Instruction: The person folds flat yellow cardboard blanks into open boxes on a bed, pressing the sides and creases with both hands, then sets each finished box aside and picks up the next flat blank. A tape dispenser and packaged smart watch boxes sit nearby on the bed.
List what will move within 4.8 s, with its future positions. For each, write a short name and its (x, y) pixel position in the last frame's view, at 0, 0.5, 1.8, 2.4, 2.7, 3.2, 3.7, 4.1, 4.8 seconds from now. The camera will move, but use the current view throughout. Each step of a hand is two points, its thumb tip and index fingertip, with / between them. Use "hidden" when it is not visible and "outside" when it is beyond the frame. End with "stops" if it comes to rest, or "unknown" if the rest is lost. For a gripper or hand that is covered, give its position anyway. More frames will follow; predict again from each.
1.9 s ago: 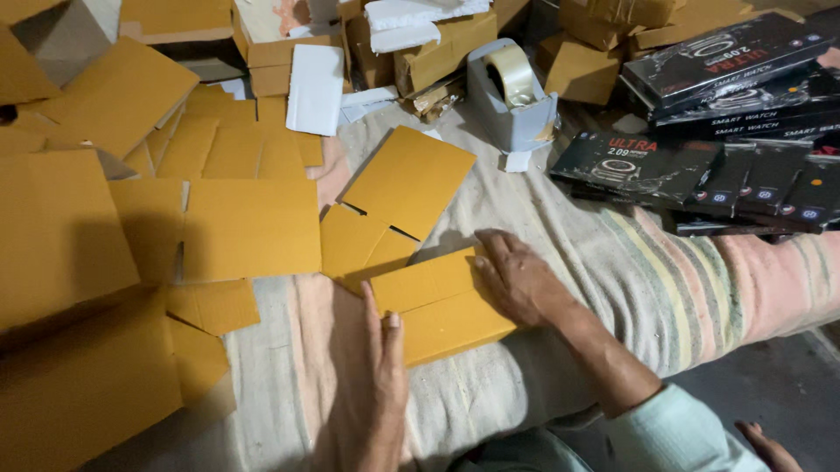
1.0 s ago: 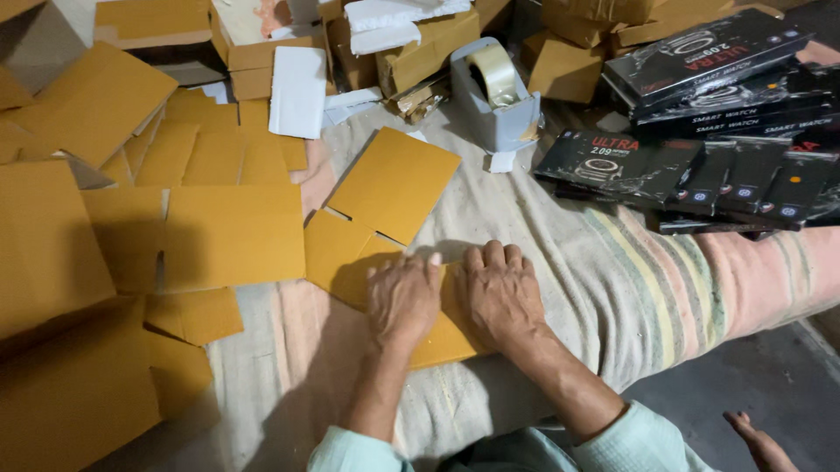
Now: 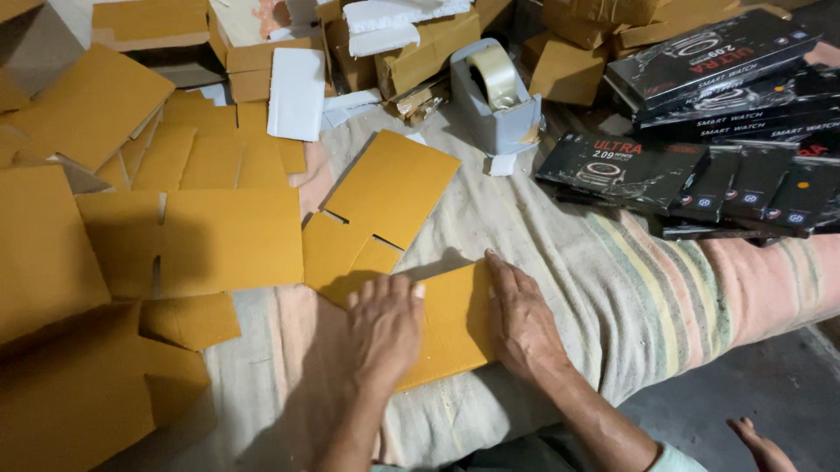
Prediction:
left hand: (418, 288)/(406, 292) (510, 265)/(495, 264) (384, 290)/(380, 294) (381, 289)/(377, 287) (410, 302)/(395, 267) (430, 386)/(382, 315) (419, 389)/(384, 314) (447, 381)/(417, 304) (430, 383)/(399, 317)
right hand: (494, 298)/(495, 254) (518, 286)/(520, 250) (446, 288)/(448, 274) (460, 267)/(468, 263) (402, 368)/(407, 278) (480, 376)/(483, 260) (483, 374)/(477, 269) (455, 383)/(441, 294) (460, 369)/(453, 284)

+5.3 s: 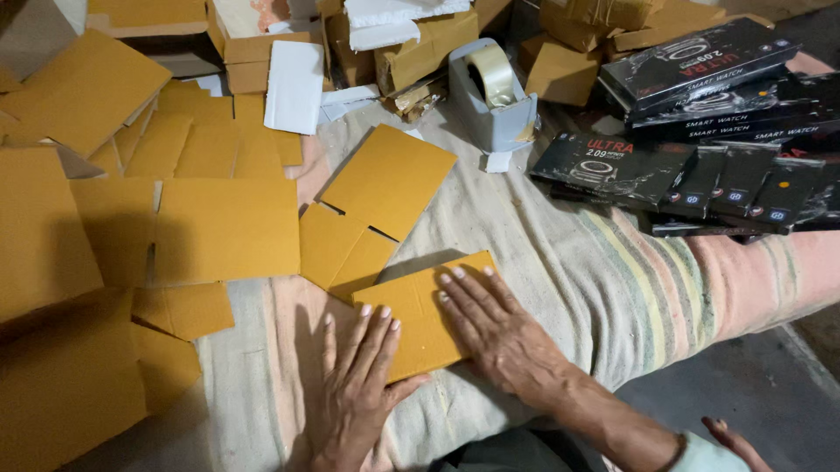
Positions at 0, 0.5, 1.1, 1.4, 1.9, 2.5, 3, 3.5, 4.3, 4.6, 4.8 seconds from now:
left hand: (421, 382)/(390, 324) (430, 376)/(401, 322) (403, 285)/(394, 274) (394, 271)/(380, 283) (371, 282)/(359, 281) (368, 277)/(368, 282) (362, 278)/(364, 286) (460, 395)/(414, 290) (444, 381)/(418, 300) (413, 380)/(380, 314) (418, 375)/(378, 309)
right hand: (469, 346)/(446, 288) (450, 355)/(432, 299) (411, 293)/(414, 279) (439, 266)/(451, 257) (359, 283)/(372, 278) (444, 270)/(456, 265) (425, 279)/(435, 278) (422, 370)/(420, 281) (454, 356)/(436, 283) (499, 340)/(469, 270) (493, 362)/(469, 267)

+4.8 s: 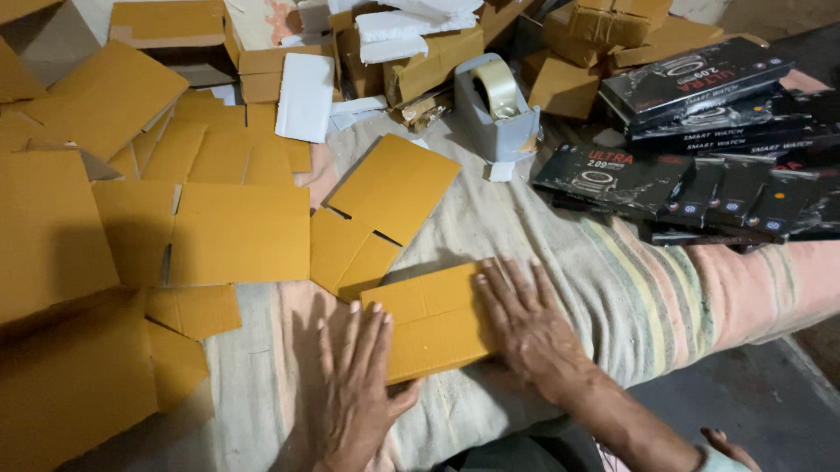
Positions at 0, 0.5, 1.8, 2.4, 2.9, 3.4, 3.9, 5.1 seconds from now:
left hand: (421, 379)/(382, 313) (410, 384)/(380, 325) (363, 278)/(360, 269) (387, 277)/(379, 293) (382, 271)/(382, 286) (423, 298)/(410, 270) (431, 390)/(399, 312) (398, 325)/(369, 309)
right hand: (494, 368)/(472, 273) (489, 350)/(478, 276) (368, 293)/(367, 285) (461, 277)/(473, 273) (390, 295)/(399, 283) (461, 372)/(472, 261) (461, 358)/(437, 286) (493, 326)/(514, 280)

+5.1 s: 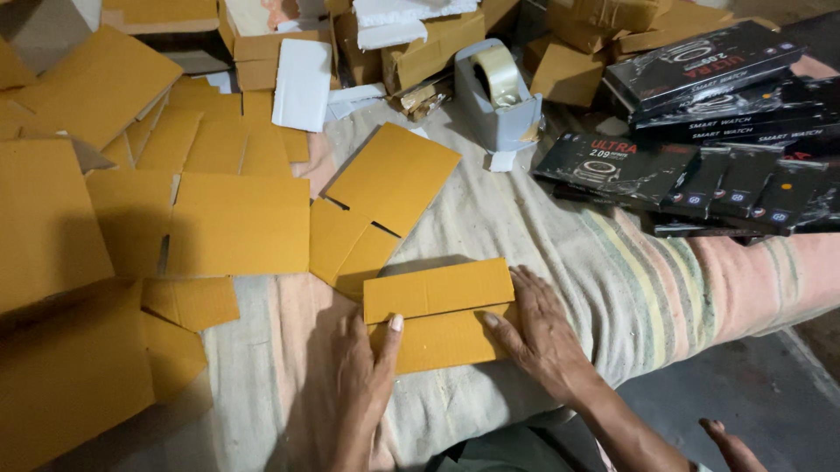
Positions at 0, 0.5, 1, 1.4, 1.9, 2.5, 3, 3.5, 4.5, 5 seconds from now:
small folded yellow cardboard box: (442, 317) (445, 306) (457, 304) (459, 296) (455, 299) stops
left hand: (397, 317)/(368, 300) (404, 334)/(372, 294) (401, 370)/(376, 323) (455, 323)/(430, 281) (403, 310)/(380, 273) (415, 279)/(411, 273) (428, 267)/(416, 273) (431, 262)/(418, 274) (439, 274)/(433, 261) (439, 270)/(430, 269)
right hand: (493, 318)/(514, 271) (508, 314)/(518, 255) (543, 344)/(513, 292) (539, 308)/(535, 274) (394, 311)/(388, 269) (422, 276)/(434, 264) (476, 258)/(494, 250) (440, 267)/(461, 263) (445, 277)/(455, 264) (445, 275)/(452, 262)

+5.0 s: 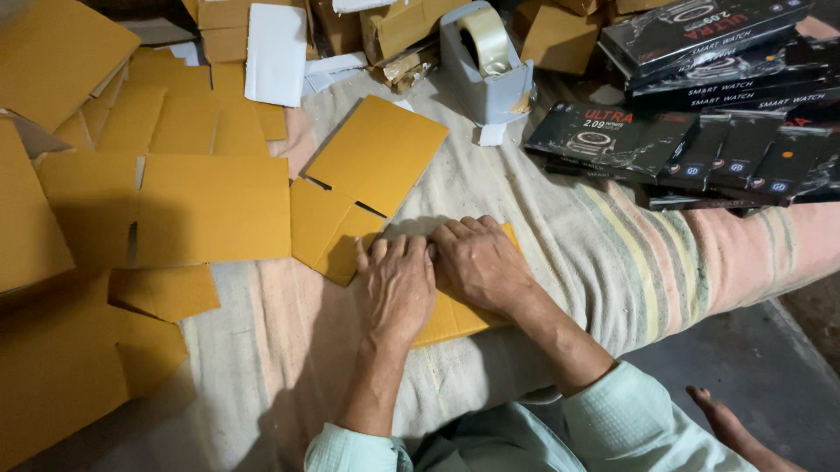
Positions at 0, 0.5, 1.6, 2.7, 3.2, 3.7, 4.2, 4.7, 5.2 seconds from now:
left hand: (428, 251)/(419, 250) (426, 248)/(417, 249) (428, 250)/(417, 254) (419, 264)/(398, 237) (447, 336)/(423, 270) (427, 353)/(406, 280) (440, 348)/(425, 279) (446, 343)/(419, 283) (437, 273)/(425, 232)
right hand: (434, 256)/(442, 242) (433, 251)/(444, 247) (433, 255)/(448, 246) (459, 253)/(476, 224) (452, 349)/(444, 261) (486, 331)/(458, 250) (479, 339)/(462, 250) (480, 330)/(465, 252) (445, 270)/(448, 225)

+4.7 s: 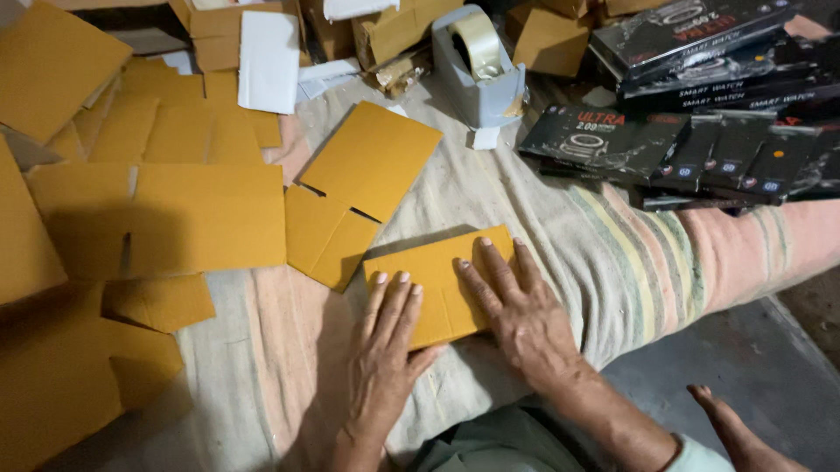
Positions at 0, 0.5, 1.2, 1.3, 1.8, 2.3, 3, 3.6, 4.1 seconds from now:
left hand: (444, 348)/(415, 288) (433, 277)/(421, 236) (447, 333)/(423, 273) (459, 350)/(434, 279) (426, 346)/(397, 282) (417, 259)/(401, 235) (417, 274)/(396, 243) (413, 272)/(394, 248) (416, 267)/(395, 253)
right hand: (477, 333)/(461, 256) (442, 275)/(443, 229) (446, 334)/(460, 241) (447, 327)/(442, 253) (479, 329)/(492, 240) (480, 264)/(474, 228) (470, 258)/(476, 227) (472, 259)/(477, 227) (476, 262)/(482, 232)

